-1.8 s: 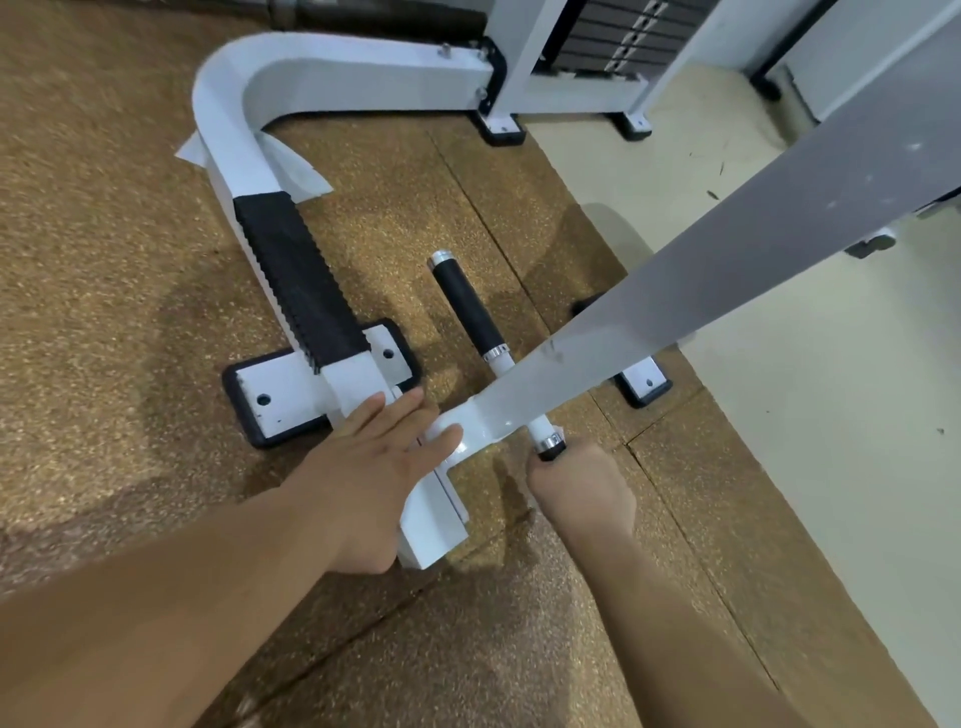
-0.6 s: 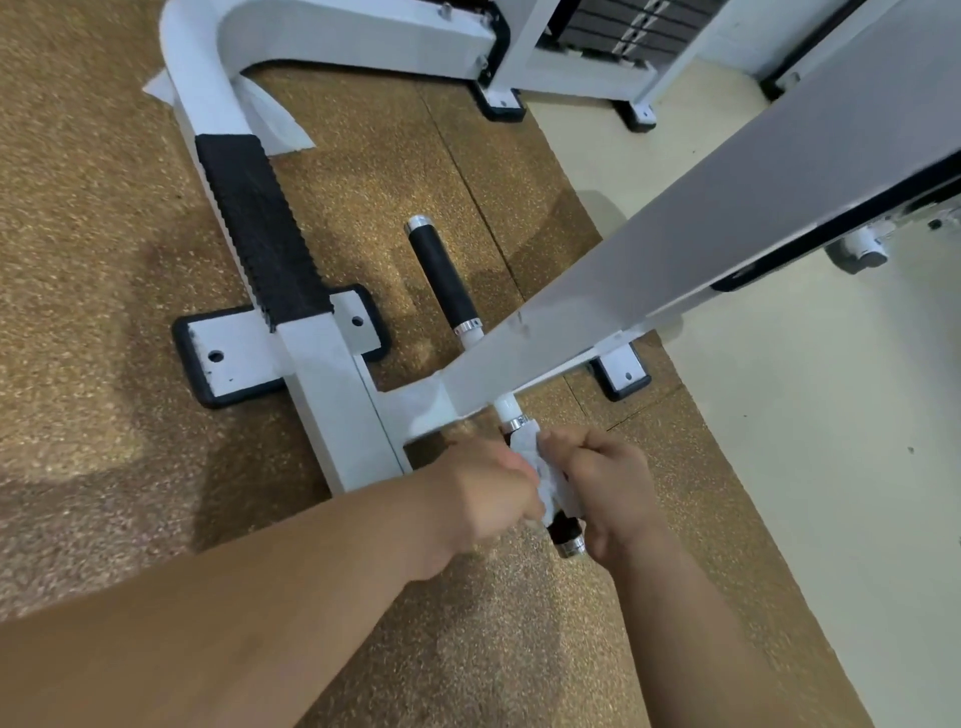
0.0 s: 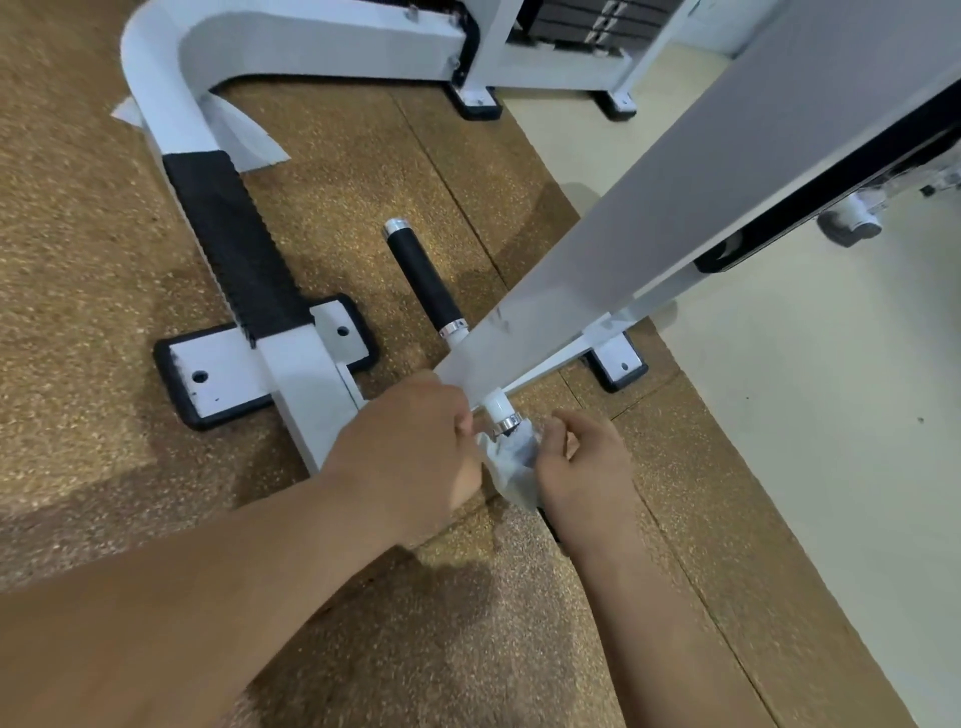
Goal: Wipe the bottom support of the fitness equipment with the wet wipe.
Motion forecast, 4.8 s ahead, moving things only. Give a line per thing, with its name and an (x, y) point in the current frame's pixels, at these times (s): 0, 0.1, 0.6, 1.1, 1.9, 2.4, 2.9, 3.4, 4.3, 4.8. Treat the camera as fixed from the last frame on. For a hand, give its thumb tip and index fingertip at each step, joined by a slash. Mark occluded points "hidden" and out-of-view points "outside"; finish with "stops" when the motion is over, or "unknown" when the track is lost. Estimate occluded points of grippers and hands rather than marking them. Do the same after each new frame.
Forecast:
white wet wipe: (512, 464) (499, 458) (508, 501) (515, 487) (526, 466) (567, 548) (530, 540) (557, 541) (497, 431) (527, 471)
left hand: (467, 422)/(465, 433) (443, 421)/(442, 422) (399, 446)/(423, 416) (408, 459)/(420, 445) (405, 459)/(414, 453) (413, 456)/(417, 454) (411, 465)/(405, 473) (408, 462)/(420, 467) (413, 461)/(427, 461) (422, 458)/(426, 466)
right hand: (544, 423)/(538, 421) (490, 444)/(502, 451) (483, 445)/(500, 460) (501, 442)/(514, 446) (534, 474)/(542, 473) (507, 544)/(536, 540) (491, 478)/(520, 483) (534, 522)/(586, 543) (454, 433)/(506, 421) (465, 469)/(495, 475)

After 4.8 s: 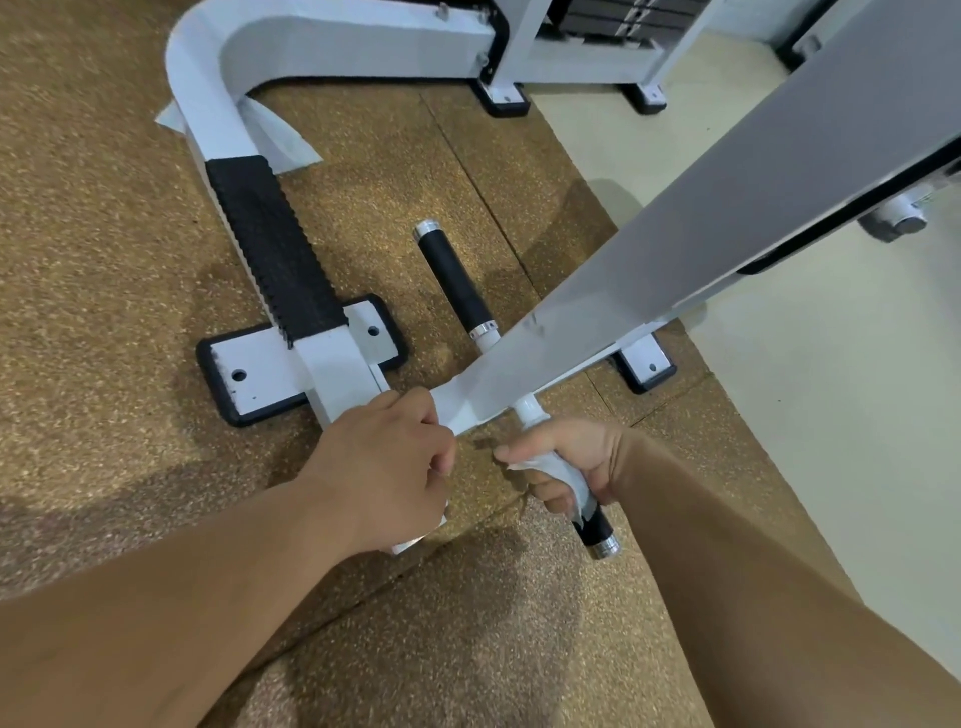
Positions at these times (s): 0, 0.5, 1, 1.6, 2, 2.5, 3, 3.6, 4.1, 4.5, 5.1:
white wet wipe: (557, 474) (535, 428) (549, 497) (562, 505) (580, 505) (560, 534) (599, 509) (541, 462) (536, 437) (554, 457) (640, 574)
left hand: (454, 460)/(458, 467) (455, 462)/(456, 469) (456, 465)/(454, 470) (451, 469)/(446, 469) (447, 469)/(444, 467) (448, 469)/(453, 468) (451, 466)/(454, 467) (450, 468)/(454, 468) (443, 471)/(457, 466) (441, 478)/(461, 454) (447, 490)/(458, 473)
right hand: (494, 470)/(525, 478) (516, 444)/(533, 450) (515, 462)/(527, 468) (528, 511)/(545, 515) (571, 516)/(582, 521) (525, 477)/(564, 491) (635, 468)/(598, 518) (495, 450)/(511, 459) (513, 455)/(532, 472) (539, 495)/(557, 510) (604, 597)/(637, 634)

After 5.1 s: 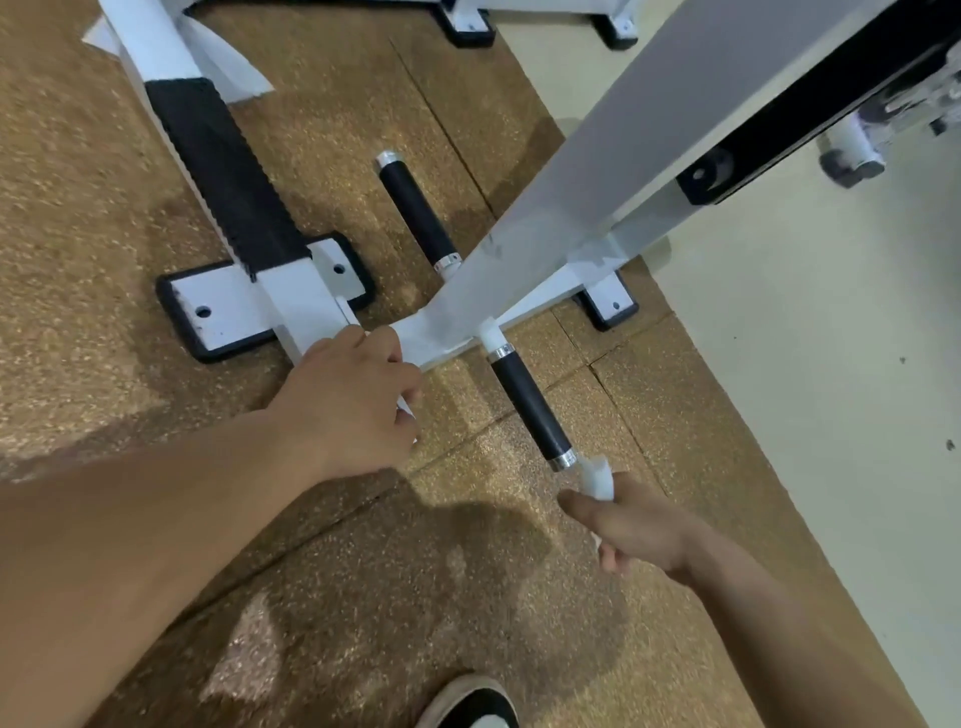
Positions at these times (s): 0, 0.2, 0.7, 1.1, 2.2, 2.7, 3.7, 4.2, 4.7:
white wet wipe: (596, 483) (521, 452) (342, 335) (254, 261) (450, 107) (423, 222) (427, 262) (430, 216) (421, 268)
left hand: (417, 412)/(427, 398) (448, 406)/(435, 419) (344, 326)/(320, 338) (212, 197)/(223, 225) (423, 108)/(453, 81) (409, 294)/(414, 280) (417, 237)/(424, 229) (416, 210)/(451, 207) (456, 205)/(432, 225)
right hand: (564, 505)/(592, 534) (474, 470)/(498, 502) (298, 384)/(305, 386) (280, 245)/(255, 253) (323, 349)/(327, 287) (435, 297)/(487, 311) (447, 304)/(494, 296) (411, 303)/(411, 353) (423, 299)/(403, 345)

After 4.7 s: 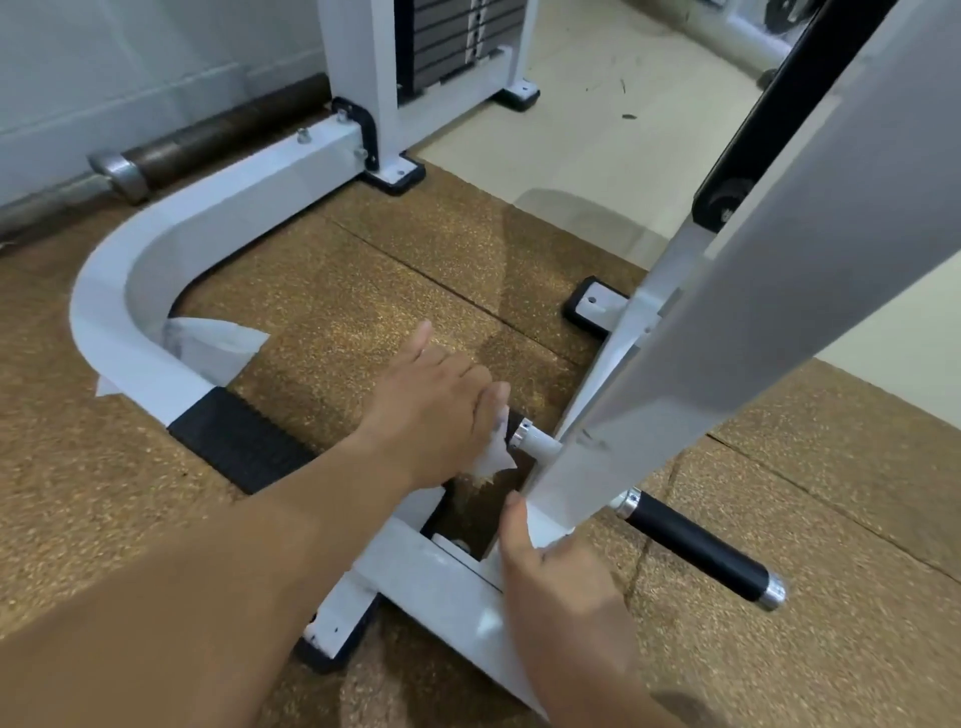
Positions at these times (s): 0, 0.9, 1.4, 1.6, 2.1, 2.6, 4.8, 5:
white wet wipe: (494, 452) (489, 439) (448, 408) (471, 401) hidden hidden (505, 445) (496, 460)
left hand: (502, 380)/(477, 395) (447, 363)/(411, 407) (438, 385)/(425, 395) (469, 418)/(467, 400) (463, 410)/(472, 405) (472, 404)/(495, 393) (493, 425)/(499, 413) (468, 424)/(490, 432)
right hand: (520, 493)/(519, 545) (534, 541)/(558, 483) (520, 522)/(534, 470) (505, 517)/(491, 526) (517, 484)/(525, 571) (521, 486)/(521, 560) (520, 477)/(517, 554) (519, 479)/(512, 551)

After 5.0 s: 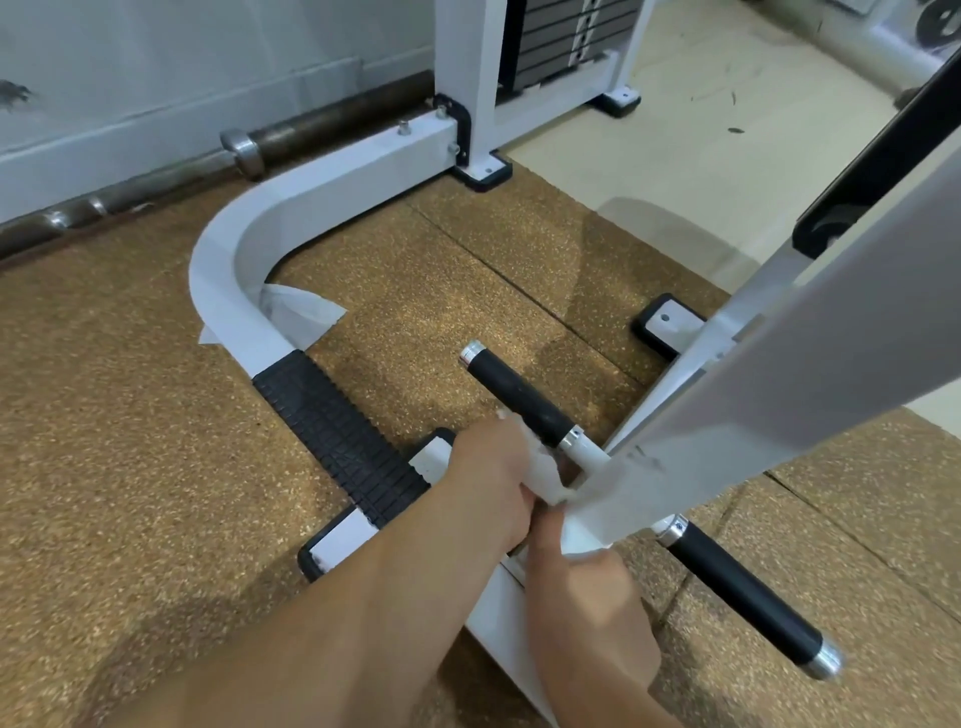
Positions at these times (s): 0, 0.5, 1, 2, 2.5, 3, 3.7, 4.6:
white wet wipe: (541, 462) (564, 446) (590, 429) (463, 434) (505, 410) (543, 389) (469, 434) (570, 404)
left hand: (519, 422)/(539, 434) (528, 432)/(561, 360) (541, 434)/(565, 416) (479, 448)/(449, 427) unknown
right hand: (561, 484)/(543, 555) (564, 483)/(556, 550) (558, 478)/(558, 542) (559, 492)/(551, 561) (558, 491)/(551, 559) (564, 485)/(557, 550) (566, 491)/(559, 562) (562, 491)/(556, 563)

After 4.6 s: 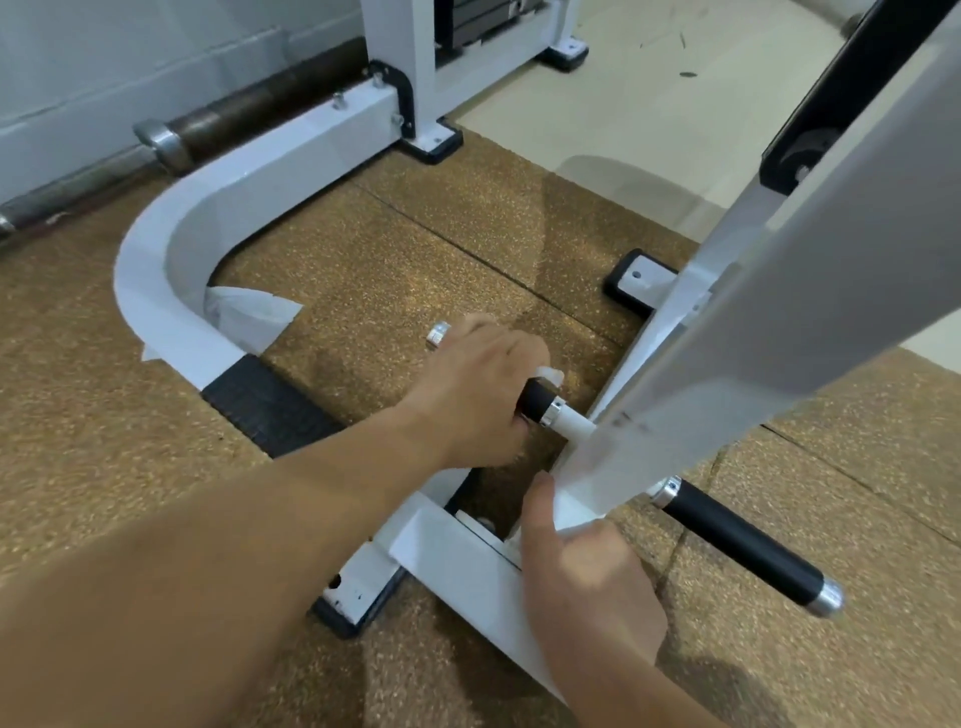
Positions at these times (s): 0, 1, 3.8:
white wet wipe: (550, 377) (512, 401) (481, 365)
left hand: (512, 410)/(519, 388) (498, 380)/(559, 377) (464, 364)/(471, 348)
right hand: (551, 468)/(554, 542) (552, 468)/(551, 541) (533, 480)/(548, 560)

